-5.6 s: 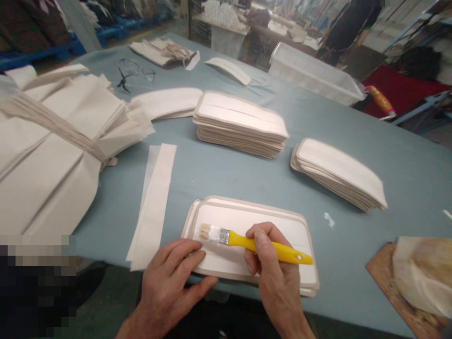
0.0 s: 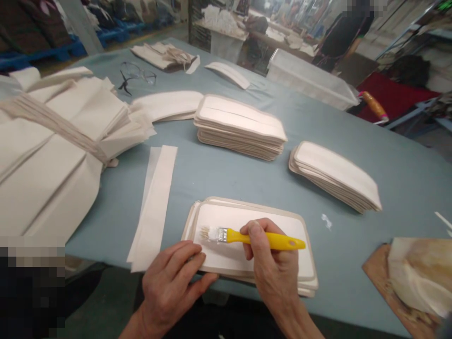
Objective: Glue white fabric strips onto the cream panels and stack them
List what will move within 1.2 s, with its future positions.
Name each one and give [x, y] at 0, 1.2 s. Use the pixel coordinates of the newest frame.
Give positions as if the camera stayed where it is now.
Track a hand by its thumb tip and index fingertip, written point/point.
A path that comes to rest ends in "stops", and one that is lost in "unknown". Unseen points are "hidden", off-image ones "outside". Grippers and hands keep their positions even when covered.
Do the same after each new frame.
yellow-handled glue brush: [253, 239] [380, 269]
right hand: [250, 222]/[241, 239] [377, 252]/[362, 265]

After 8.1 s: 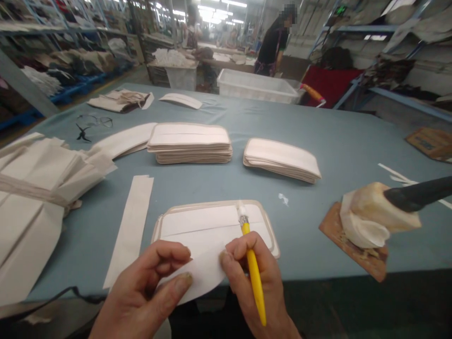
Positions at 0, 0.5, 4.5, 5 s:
yellow-handled glue brush: [252, 264] [303, 238] [285, 221] [309, 223]
thin white fabric strip: [194, 275] [219, 260] [234, 213] [231, 212]
left hand: [200, 267]/[188, 256] [186, 281]/[185, 303] unknown
right hand: [225, 254]/[232, 263] [276, 231]/[285, 239] [266, 215]/[273, 221] [288, 219]/[293, 221]

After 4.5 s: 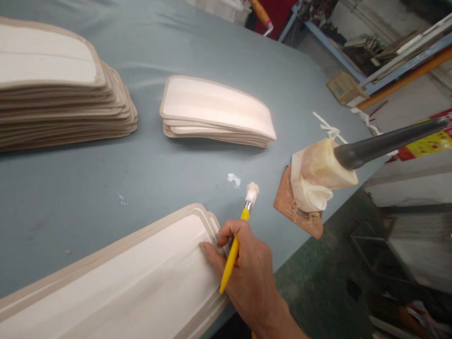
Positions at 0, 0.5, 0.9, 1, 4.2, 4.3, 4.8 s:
yellow-handled glue brush: [238, 238] [274, 248] [222, 275] [221, 273] [230, 265] [263, 246] [283, 59]
cream panel with beige border: [120, 292] [120, 292] [137, 309] [137, 307] [132, 311] [162, 278] [225, 109]
thin white fabric strip: [124, 299] [111, 309] [110, 327] [107, 332] [127, 323] [159, 285] [225, 109]
right hand: [209, 236]/[221, 242] [243, 241]/[250, 252] [191, 295]/[190, 300] [188, 295]/[192, 299] [232, 283]/[224, 297] [254, 259]/[250, 270] [257, 70]/[263, 58]

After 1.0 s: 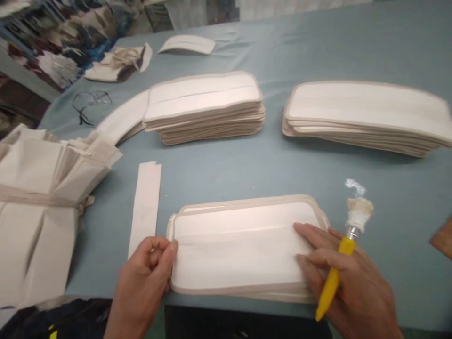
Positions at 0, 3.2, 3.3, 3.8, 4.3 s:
yellow-handled glue brush: [344, 256] [377, 244] [449, 243] outside [449, 185]
cream panel with beige border: [246, 247] [252, 247] [277, 237] [363, 99] [362, 110]
thin white fabric strip: [244, 243] [252, 247] [277, 235] [364, 99] [362, 110]
right hand: [303, 256]/[302, 262] [374, 263]/[367, 267] [422, 252]/[420, 257] outside [374, 191]/[390, 183]

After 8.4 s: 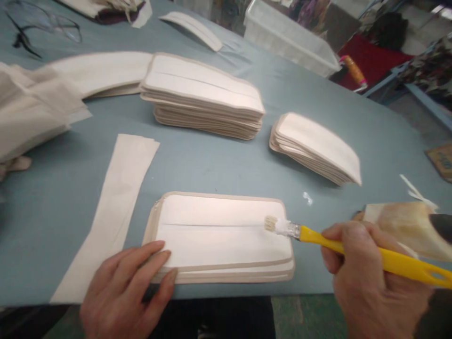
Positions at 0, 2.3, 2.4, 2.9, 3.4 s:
yellow-handled glue brush: [353, 250] [331, 260] [343, 261] [273, 266] [203, 239]
right hand: [335, 221]/[316, 243] [326, 241]/[309, 252] [330, 239]/[314, 250] [258, 239]/[247, 257] [193, 216]/[193, 238]

